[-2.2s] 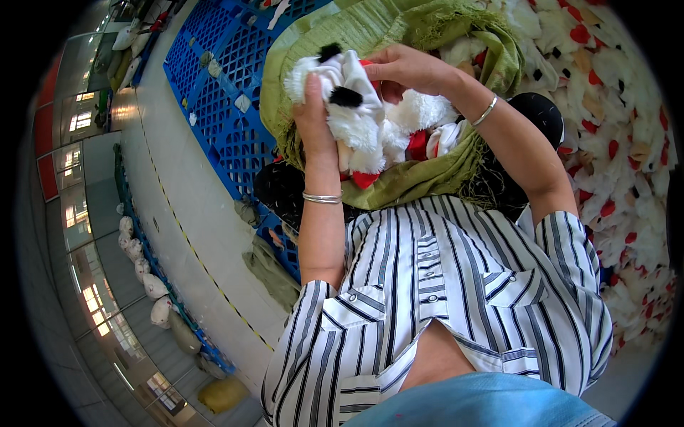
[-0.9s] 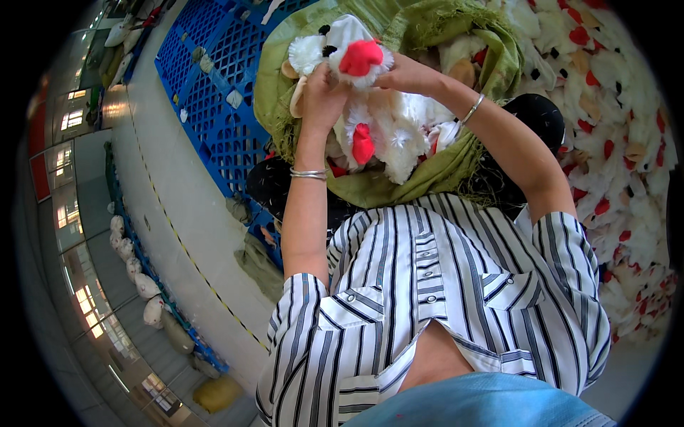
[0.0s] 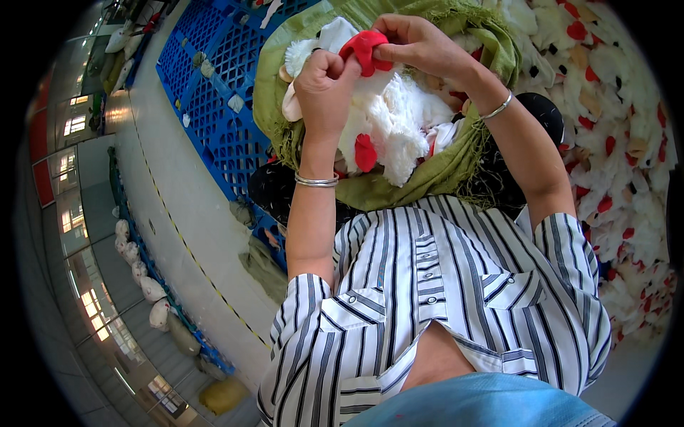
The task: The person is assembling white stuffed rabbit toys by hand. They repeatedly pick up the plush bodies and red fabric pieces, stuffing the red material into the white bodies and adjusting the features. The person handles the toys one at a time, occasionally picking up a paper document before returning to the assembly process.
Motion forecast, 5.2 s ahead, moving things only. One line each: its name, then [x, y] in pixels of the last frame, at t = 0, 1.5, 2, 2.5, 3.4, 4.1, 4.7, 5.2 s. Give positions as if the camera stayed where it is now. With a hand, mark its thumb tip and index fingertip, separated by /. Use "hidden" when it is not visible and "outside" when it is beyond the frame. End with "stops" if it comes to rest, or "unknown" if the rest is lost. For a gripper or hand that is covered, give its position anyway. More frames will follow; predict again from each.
left hand: [357, 60]/[347, 61] [380, 91]/[349, 60] [282, 102]/[275, 97] [342, 69]/[333, 57] [338, 85]/[335, 76] [358, 90]/[365, 76] [340, 74]/[331, 69] [316, 75]/[322, 62]
right hand: [375, 52]/[370, 48] [403, 27]/[389, 18] [417, 7]/[403, 10] [356, 69]/[360, 64] [360, 66]/[369, 64] [365, 77]/[357, 73] [357, 64]/[356, 67] [352, 76]/[347, 61]

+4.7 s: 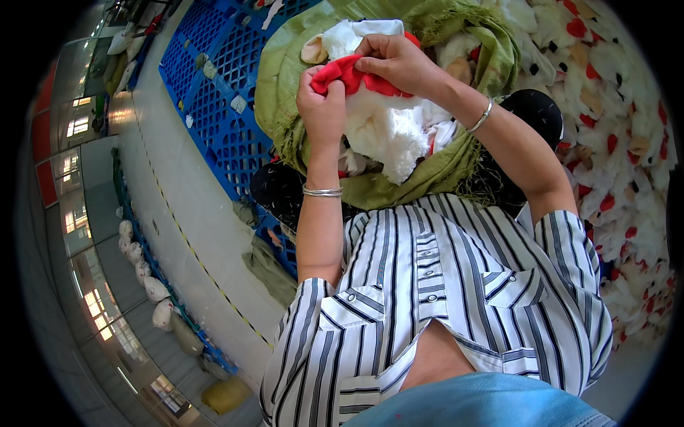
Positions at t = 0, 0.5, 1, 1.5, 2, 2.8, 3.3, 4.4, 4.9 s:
white plush toy skin with red paws: [379, 115] [377, 114] [379, 107] [378, 103] [378, 112] [349, 72] hidden [342, 56] [373, 101]
white plush toy skin with red paws: hidden hidden hidden hidden hidden [431, 106] [431, 106] [431, 106] [415, 107]
left hand: [340, 74]/[331, 68] [316, 75]/[323, 62] [303, 70]/[311, 66] [313, 70]/[316, 72] [331, 71]/[332, 71] [165, 152]/[168, 149] [151, 38]/[160, 29] [269, 119]/[280, 114] [423, 251]/[436, 219]
right hand: [357, 64]/[356, 67] [351, 75]/[346, 60] [365, 42]/[358, 42] [361, 41]/[366, 49] [353, 70]/[357, 77] outside unknown

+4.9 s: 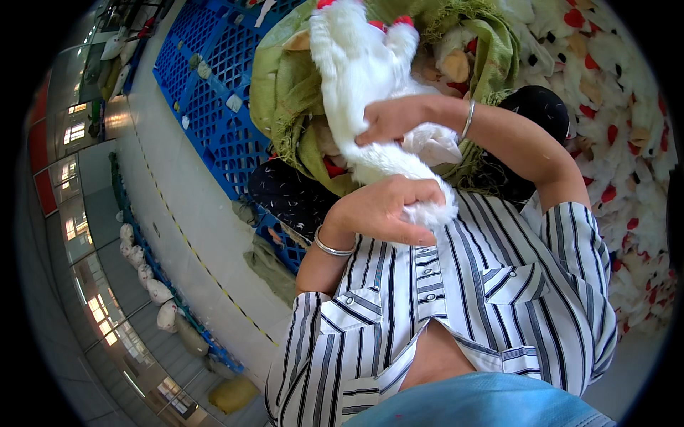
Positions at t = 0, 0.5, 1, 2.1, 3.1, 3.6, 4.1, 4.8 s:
white plush toy skin with red paws: [413, 101] [402, 102] [325, 97] [345, 111] [362, 113] [364, 108] [351, 108] [348, 109]
left hand: [425, 247]/[436, 214] [394, 112]/[384, 105] [260, 124]/[256, 97] [269, 99]/[270, 93] [365, 79]/[353, 60] [392, 103]/[377, 83] [296, 94]/[283, 91] [274, 119]/[262, 96]

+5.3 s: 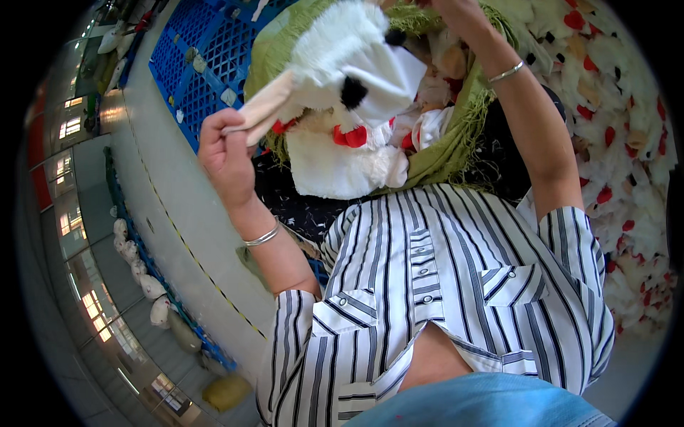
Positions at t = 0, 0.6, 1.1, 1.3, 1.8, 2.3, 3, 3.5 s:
white plush toy skin with red paws: [347, 96] [333, 113] [332, 118] [331, 119] [346, 114] [342, 114] [347, 125] [348, 123]
left hand: [233, 127]/[231, 124] [223, 144]/[223, 141] [243, 105]/[241, 97] [242, 102]/[232, 96] [325, 95]/[306, 76] [358, 110]/[346, 94] [318, 78]/[339, 84] [327, 99]/[341, 99]
right hand: outside outside/[371, 3] [374, 31]/[356, 36] [372, 31]/[354, 37] [367, 32]/[354, 39] [368, 28]/[354, 35] [350, 101]/[337, 87] [355, 70]/[361, 58]

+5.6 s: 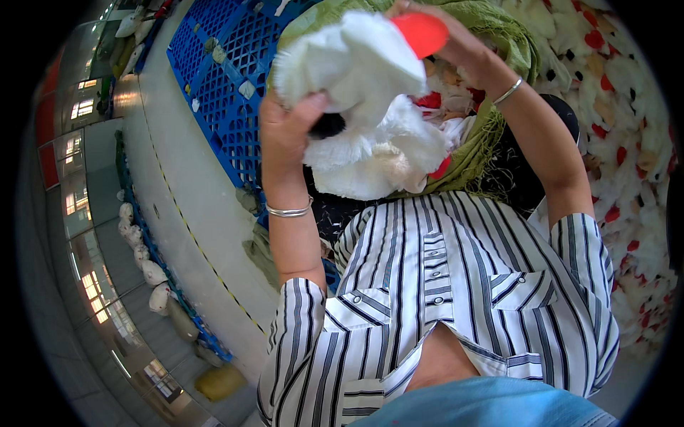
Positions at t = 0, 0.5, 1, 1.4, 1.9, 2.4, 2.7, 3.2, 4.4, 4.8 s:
white plush toy skin with red paws: [363, 107] [363, 126] [384, 127] [381, 125] [384, 125] [389, 128] [391, 127] [393, 127] [399, 128] [400, 126]
left hand: [315, 96]/[309, 68] [296, 74]/[289, 65] [371, 99]/[360, 84] [351, 90]/[338, 80] [345, 68]/[340, 64] [362, 76]/[354, 70] [362, 75]/[360, 65] [372, 72]/[368, 68] [384, 63]/[382, 65] [374, 63]/[376, 64]
right hand: [398, 20]/[391, 33] [376, 85]/[366, 79] [386, 98]/[376, 84] [386, 69]/[383, 60] [376, 60]/[376, 62] [385, 52]/[383, 49] [386, 57]/[375, 53] [393, 29]/[396, 27] [378, 61]/[394, 60] [383, 65]/[392, 58]

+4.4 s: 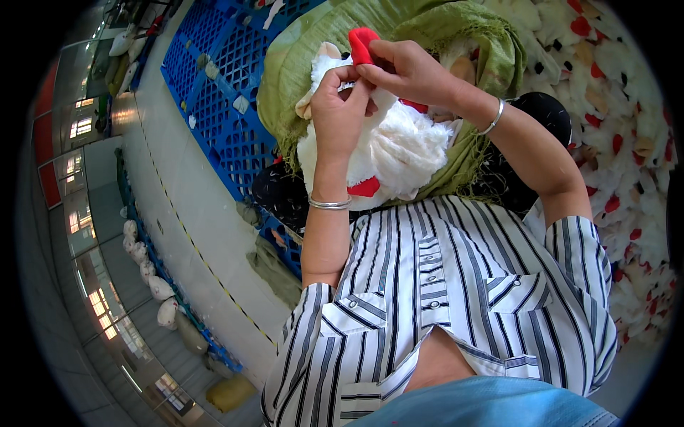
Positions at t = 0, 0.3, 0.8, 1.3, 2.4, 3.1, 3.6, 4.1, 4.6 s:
white plush toy skin with red paws: [385, 137] [386, 135] [389, 138] [379, 135] [375, 129] [371, 139] [375, 136] stops
left hand: [366, 73]/[365, 75] [356, 74]/[359, 76] [366, 90]/[368, 90] [348, 71]/[352, 66] [355, 156]/[331, 137] [311, 77]/[318, 71] [283, 68]/[283, 60] [350, 82]/[339, 76] [342, 74]/[337, 66]
right hand: [359, 73]/[376, 70] [365, 76]/[374, 69] [367, 74]/[364, 63] [364, 58]/[362, 72] [406, 28]/[394, 34] [363, 94]/[352, 66] [368, 48]/[363, 49] [370, 59]/[363, 63] [373, 59]/[366, 50]

